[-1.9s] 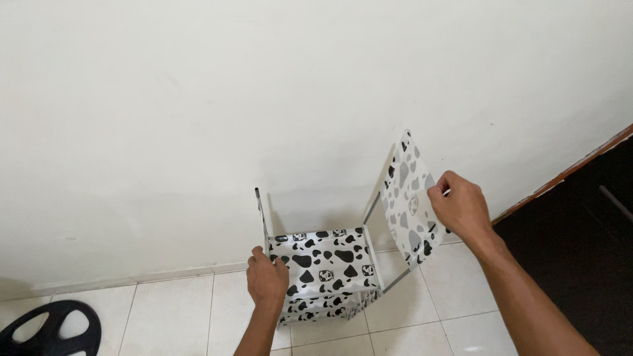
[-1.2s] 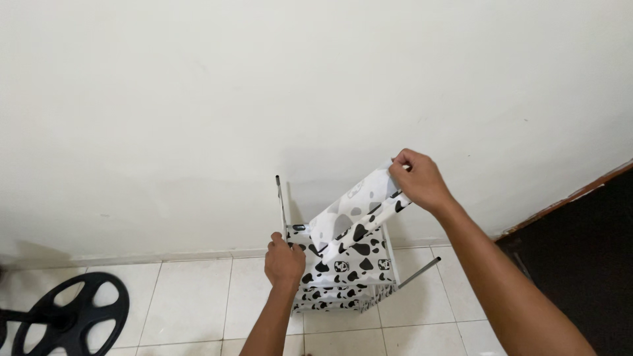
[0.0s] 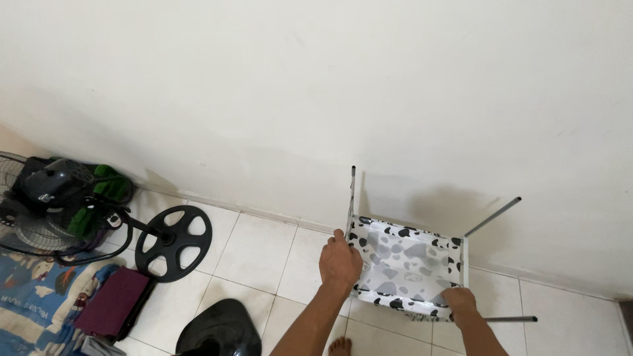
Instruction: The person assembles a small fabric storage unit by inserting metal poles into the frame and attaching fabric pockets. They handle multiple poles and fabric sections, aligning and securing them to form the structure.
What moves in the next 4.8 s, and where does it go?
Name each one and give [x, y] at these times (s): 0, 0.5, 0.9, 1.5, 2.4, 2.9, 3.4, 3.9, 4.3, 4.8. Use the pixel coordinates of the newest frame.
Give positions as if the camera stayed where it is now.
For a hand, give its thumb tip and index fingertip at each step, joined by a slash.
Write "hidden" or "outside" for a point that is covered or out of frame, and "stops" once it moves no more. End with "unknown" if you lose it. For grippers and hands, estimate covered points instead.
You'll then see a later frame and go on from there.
cow-print fabric panel: [350, 208] [350, 208] [341, 216] [334, 214] [317, 207] [393, 207] [422, 258] [405, 259] [404, 264] [400, 268]
left hand: [351, 248]/[342, 240] [355, 243]/[342, 230] [352, 267]/[337, 250] [354, 269]/[340, 254] [349, 263]/[348, 267] [362, 273]/[371, 277] [369, 245]/[374, 243] [371, 245]/[366, 234] [374, 241]/[366, 233] [372, 233]/[367, 227]
right hand: [442, 289]/[443, 292] [395, 240]/[401, 251] [349, 227]/[356, 233] [345, 202]/[353, 209] [346, 170]/[358, 182] [456, 182]/[454, 180] [471, 223]/[469, 216] [451, 255]/[455, 247] [449, 247]/[456, 240] [444, 251]/[453, 247]

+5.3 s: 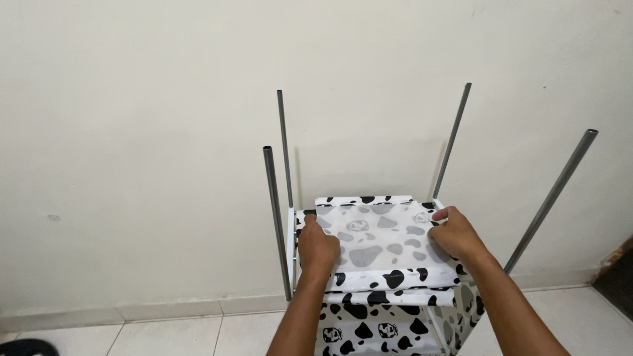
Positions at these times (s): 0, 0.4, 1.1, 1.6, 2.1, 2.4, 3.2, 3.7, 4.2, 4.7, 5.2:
cow-print fabric panel: [376, 241] [371, 233] [386, 226] [388, 233] [382, 229] [381, 227] [381, 230] [383, 226] [383, 228] [385, 223] [385, 223]
left hand: [326, 239]/[312, 218] [327, 244]/[322, 221] [330, 232]/[326, 224] [330, 243]/[326, 231] [329, 244]/[325, 235] [331, 241]/[327, 233] [330, 239]/[325, 230] [335, 238]/[327, 229] [337, 236]/[328, 226] [301, 294]/[285, 289] [295, 293]/[289, 288]
right hand: [433, 234]/[437, 221] [431, 231]/[428, 213] [421, 217]/[426, 206] [429, 235]/[427, 219] [428, 234]/[425, 222] [426, 234]/[423, 223] [425, 236]/[423, 229] [427, 232]/[424, 224] [422, 234]/[427, 225] [281, 248]/[279, 221] [250, 215]/[280, 251]

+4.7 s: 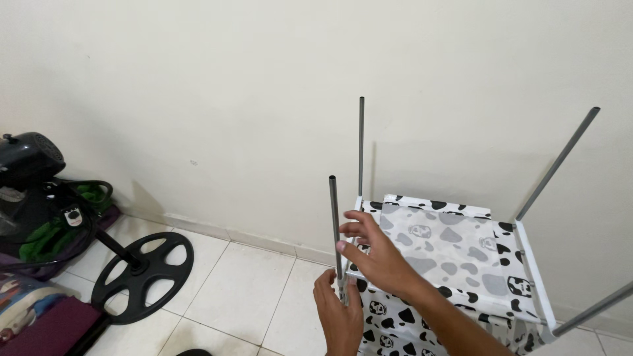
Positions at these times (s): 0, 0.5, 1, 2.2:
right hand: [342, 244]/[346, 219] [323, 212]/[341, 246] [331, 207]/[342, 244] [329, 200]/[342, 234]

